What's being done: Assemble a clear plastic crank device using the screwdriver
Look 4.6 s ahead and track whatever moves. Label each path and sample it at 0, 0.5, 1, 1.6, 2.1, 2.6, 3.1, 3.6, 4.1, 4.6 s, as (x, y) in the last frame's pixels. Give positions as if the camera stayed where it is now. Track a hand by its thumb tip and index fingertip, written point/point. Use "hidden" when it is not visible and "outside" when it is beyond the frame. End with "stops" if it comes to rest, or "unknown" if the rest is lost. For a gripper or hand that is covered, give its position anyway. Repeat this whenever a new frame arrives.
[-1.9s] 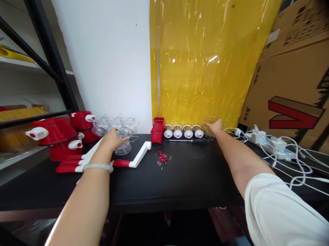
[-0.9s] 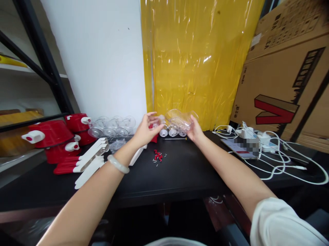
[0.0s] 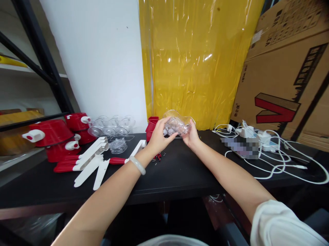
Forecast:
clear plastic housing: (177, 124) (173, 123) (174, 127) (172, 134) (172, 136) stops
small clear plastic insert: (169, 127) (168, 127) (169, 129) (162, 129) (155, 124) (155, 123) (161, 125) (167, 125) (171, 129) (171, 130)
left hand: (176, 134)/(171, 118) (173, 133)/(168, 117) (171, 138)/(175, 128) (167, 132)/(167, 121) (159, 124)/(157, 122) (156, 123)/(156, 119) (158, 126)/(156, 128) (162, 127)/(163, 129) (172, 140)/(168, 123) (173, 144)/(168, 124)
right hand: (190, 119)/(183, 120) (184, 121)/(181, 125) (185, 132)/(181, 123) (178, 145)/(174, 135) (177, 150)/(172, 142) (177, 155)/(171, 144) (180, 120)/(178, 114) (167, 129)/(165, 122) (173, 125)/(170, 119) (170, 129)/(168, 124)

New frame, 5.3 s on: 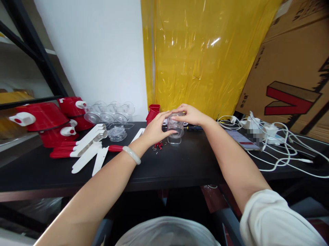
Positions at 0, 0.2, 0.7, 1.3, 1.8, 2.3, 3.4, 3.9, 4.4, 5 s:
black and yellow screwdriver: (188, 128) (188, 128) (188, 128) (188, 128) (188, 128) (188, 128) (188, 129) (189, 128) (193, 123) (200, 113)
left hand: (176, 133)/(173, 113) (176, 132)/(173, 114) (173, 126)/(173, 118) (173, 126)/(176, 117) (172, 126)/(175, 117) (171, 127)/(175, 115) (165, 145)/(165, 143) (164, 142)/(164, 143) (166, 146)/(164, 143) (168, 143)/(167, 144)
right hand: (172, 120)/(170, 114) (171, 121)/(169, 114) (180, 114)/(172, 108) (177, 114)/(173, 110) (177, 112)/(173, 110) (177, 109)/(175, 111) (193, 130)/(195, 127) (194, 131)/(193, 128) (200, 126)/(199, 123) (207, 118)/(207, 115)

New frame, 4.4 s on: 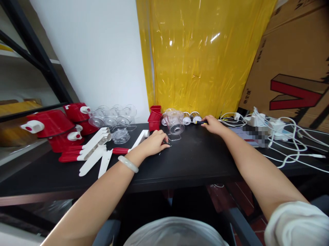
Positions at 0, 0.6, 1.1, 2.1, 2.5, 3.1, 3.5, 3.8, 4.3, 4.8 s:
black and yellow screwdriver: (195, 122) (202, 112) (200, 105) (191, 115) (191, 115) (191, 115) (191, 115) (191, 115) (191, 115) (196, 111)
small metal screw: hidden hidden (157, 126) (160, 124) (160, 124) (160, 124) (160, 124) (160, 125) (160, 124) (163, 119)
left hand: (168, 146)/(167, 143) (170, 143)/(169, 145) (157, 127)/(156, 125) (157, 127)/(158, 125) (157, 127)/(158, 122) (157, 127)/(158, 122) (157, 127)/(158, 121) (157, 127)/(158, 121) (157, 128)/(159, 120) (159, 126)/(148, 107)
right hand: (202, 125)/(202, 122) (209, 116)/(209, 113) (209, 110)/(208, 104) (204, 114)/(200, 110) (204, 114)/(199, 110) (204, 114)/(199, 111) (204, 114)/(199, 111) (204, 115)/(199, 111) (203, 114)/(199, 110) (208, 111)/(205, 107)

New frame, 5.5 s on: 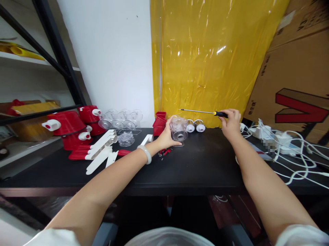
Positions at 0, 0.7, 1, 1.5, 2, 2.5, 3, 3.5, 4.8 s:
clear plastic housing: (178, 130) (177, 130) (171, 123) (163, 120) (163, 122) (162, 122) stops
black and yellow screwdriver: (211, 113) (208, 113) (214, 113) (208, 118) (206, 119) (204, 120) (202, 121) (202, 121) (198, 122)
left hand: (182, 146)/(171, 117) (180, 144)/(172, 120) (168, 139)/(171, 115) (157, 127)/(168, 116) (157, 128)/(168, 118) (157, 129)/(168, 119) (157, 130)/(169, 120) (157, 130)/(169, 120) (159, 133)/(158, 111)
right hand: (220, 118)/(220, 113) (216, 119)/(217, 114) (223, 118)/(223, 112) (218, 120)/(215, 115) (216, 120)/(214, 116) (214, 120)/(212, 117) (213, 121)/(210, 117) (212, 121)/(209, 117) (209, 122)/(210, 113)

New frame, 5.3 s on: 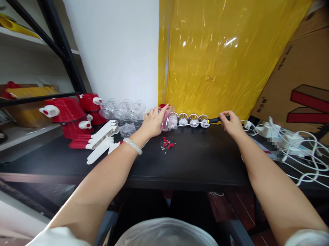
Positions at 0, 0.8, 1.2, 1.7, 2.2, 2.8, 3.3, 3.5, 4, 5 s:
clear plastic housing: (169, 120) (169, 120) (169, 120) (169, 120) (169, 120) (165, 115) stops
left hand: (161, 126)/(167, 105) (163, 127)/(167, 105) (163, 126)/(167, 106) (162, 126)/(167, 105) (160, 126)/(167, 105) (156, 123)/(166, 100) (154, 120)/(163, 98) stops
right hand: (219, 115)/(220, 115) (221, 113)/(225, 117) (223, 115)/(223, 117) (220, 116)/(221, 120) (222, 114)/(219, 121) (218, 117)/(219, 120) (216, 118)/(215, 120) (217, 119)/(216, 119) (219, 115)/(216, 125) unknown

